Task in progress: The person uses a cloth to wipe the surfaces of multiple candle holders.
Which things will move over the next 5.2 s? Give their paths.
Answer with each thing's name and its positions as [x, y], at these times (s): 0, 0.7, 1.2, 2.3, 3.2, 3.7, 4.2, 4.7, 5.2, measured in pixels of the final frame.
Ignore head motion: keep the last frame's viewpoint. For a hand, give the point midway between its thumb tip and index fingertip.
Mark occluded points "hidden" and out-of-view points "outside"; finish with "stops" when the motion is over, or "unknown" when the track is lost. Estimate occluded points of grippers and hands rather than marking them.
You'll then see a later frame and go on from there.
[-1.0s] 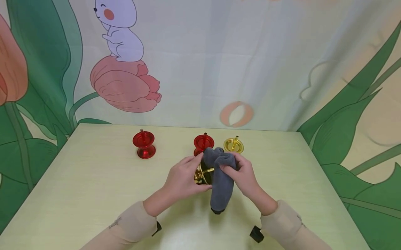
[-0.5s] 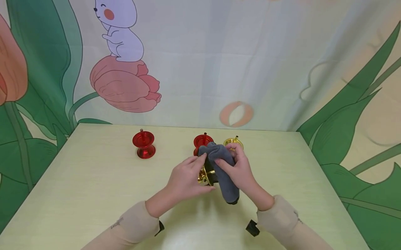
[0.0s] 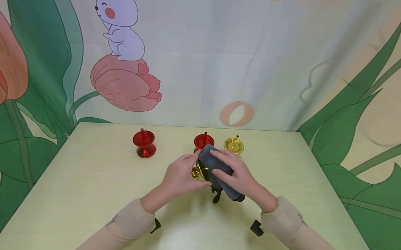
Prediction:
gold candle holder: [199, 172] [203, 177] [206, 179] [203, 173] [201, 171] [203, 172] [200, 176] [204, 176] [199, 179]
gray cleaning cloth: [221, 173] [225, 188] [227, 191] [229, 187] [227, 187] [225, 187] [225, 189] stops
left hand: [206, 164] [208, 168] [210, 170] [211, 168] [210, 166] [210, 169] stops
right hand: [211, 159] [210, 168] [213, 168] [214, 168] [214, 167] [212, 165] [212, 170] [213, 166] [211, 171]

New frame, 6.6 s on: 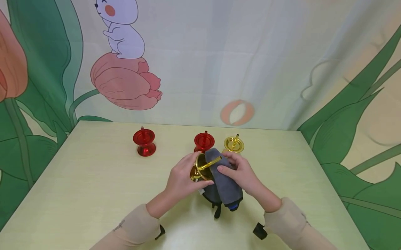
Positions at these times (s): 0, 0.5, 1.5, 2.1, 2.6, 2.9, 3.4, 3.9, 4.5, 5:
gold candle holder: [201, 170] [201, 174] [203, 177] [202, 180] [202, 183] [204, 176] [202, 175] [202, 173] [202, 176] [204, 171]
gray cleaning cloth: [224, 182] [224, 185] [227, 186] [227, 188] [228, 190] [227, 186] [227, 187] [225, 185] [227, 187] [225, 184]
right hand: [217, 158] [214, 163] [215, 164] [216, 165] [215, 166] [219, 161] [217, 163] [217, 162] [216, 164] [219, 160]

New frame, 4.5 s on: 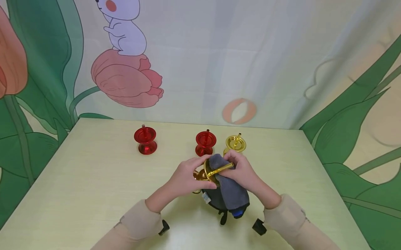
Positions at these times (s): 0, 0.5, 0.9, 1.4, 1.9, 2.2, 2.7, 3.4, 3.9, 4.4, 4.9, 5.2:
gold candle holder: [204, 175] [206, 170] [206, 170] [206, 175] [199, 163] [197, 159] [199, 160] [206, 171] [206, 169] [207, 164] stops
gray cleaning cloth: [229, 187] [227, 183] [228, 184] [229, 178] [221, 170] [216, 174] [215, 178] [218, 182] [221, 180] [223, 177] stops
left hand: [214, 168] [214, 161] [214, 165] [211, 165] [201, 152] [197, 148] [199, 149] [206, 154] [203, 152] [200, 146] [204, 147] [201, 143]
right hand: [218, 164] [221, 159] [219, 161] [223, 156] [224, 156] [220, 161] [216, 162] [217, 160] [219, 159] [222, 157] stops

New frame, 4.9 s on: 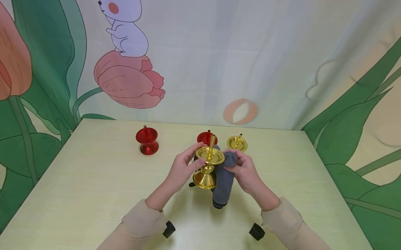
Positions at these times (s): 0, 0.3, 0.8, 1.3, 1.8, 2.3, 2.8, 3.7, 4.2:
left hand: [205, 148] [202, 144] [201, 145] [201, 146] [203, 151] [202, 152] [200, 150] [202, 151] [207, 158]

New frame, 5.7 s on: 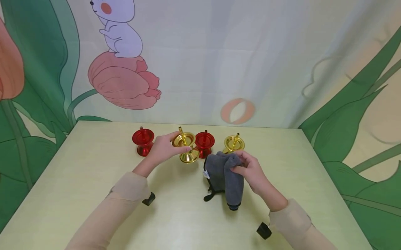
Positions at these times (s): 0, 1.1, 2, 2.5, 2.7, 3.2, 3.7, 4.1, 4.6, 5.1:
gold candle holder: [186, 147] [177, 142] stops
gray cleaning cloth: [226, 177] [224, 181] [224, 181] [224, 181] [224, 182] [224, 182] [224, 182] [223, 179] [220, 168] [211, 169]
red candle holder: [143, 142] [143, 142] [143, 142] [143, 142] [143, 143] [145, 146] [151, 157] [161, 168] [177, 176] [188, 179]
left hand: [188, 138] [179, 136] [158, 122] [147, 133] [148, 134] [148, 137] [155, 147] [165, 154] [181, 160] [194, 163]
right hand: [228, 159] [227, 163] [227, 163] [227, 163] [226, 163] [226, 163] [226, 163] [226, 159] [225, 152] [209, 154]

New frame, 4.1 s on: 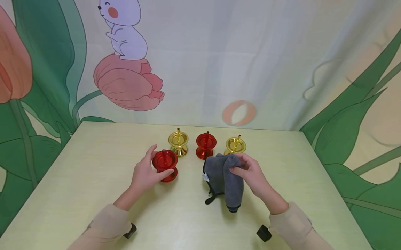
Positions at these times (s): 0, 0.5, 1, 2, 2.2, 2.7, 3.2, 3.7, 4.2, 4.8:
gray cleaning cloth: [225, 179] [222, 168] [213, 169] [215, 177] [215, 177] [225, 164] [220, 172] [219, 173] [217, 176] [221, 188]
red candle holder: [165, 165] [181, 173] [193, 176] [196, 173] [196, 174] [195, 172] [196, 173] [194, 171] [196, 173] [201, 177]
left hand: [168, 154] [183, 160] [196, 163] [203, 167] [203, 168] [201, 168] [204, 166] [203, 167] [204, 170] [208, 173]
right hand: [228, 160] [227, 152] [211, 154] [214, 160] [215, 161] [224, 150] [208, 160] [207, 167] [207, 172] [209, 171]

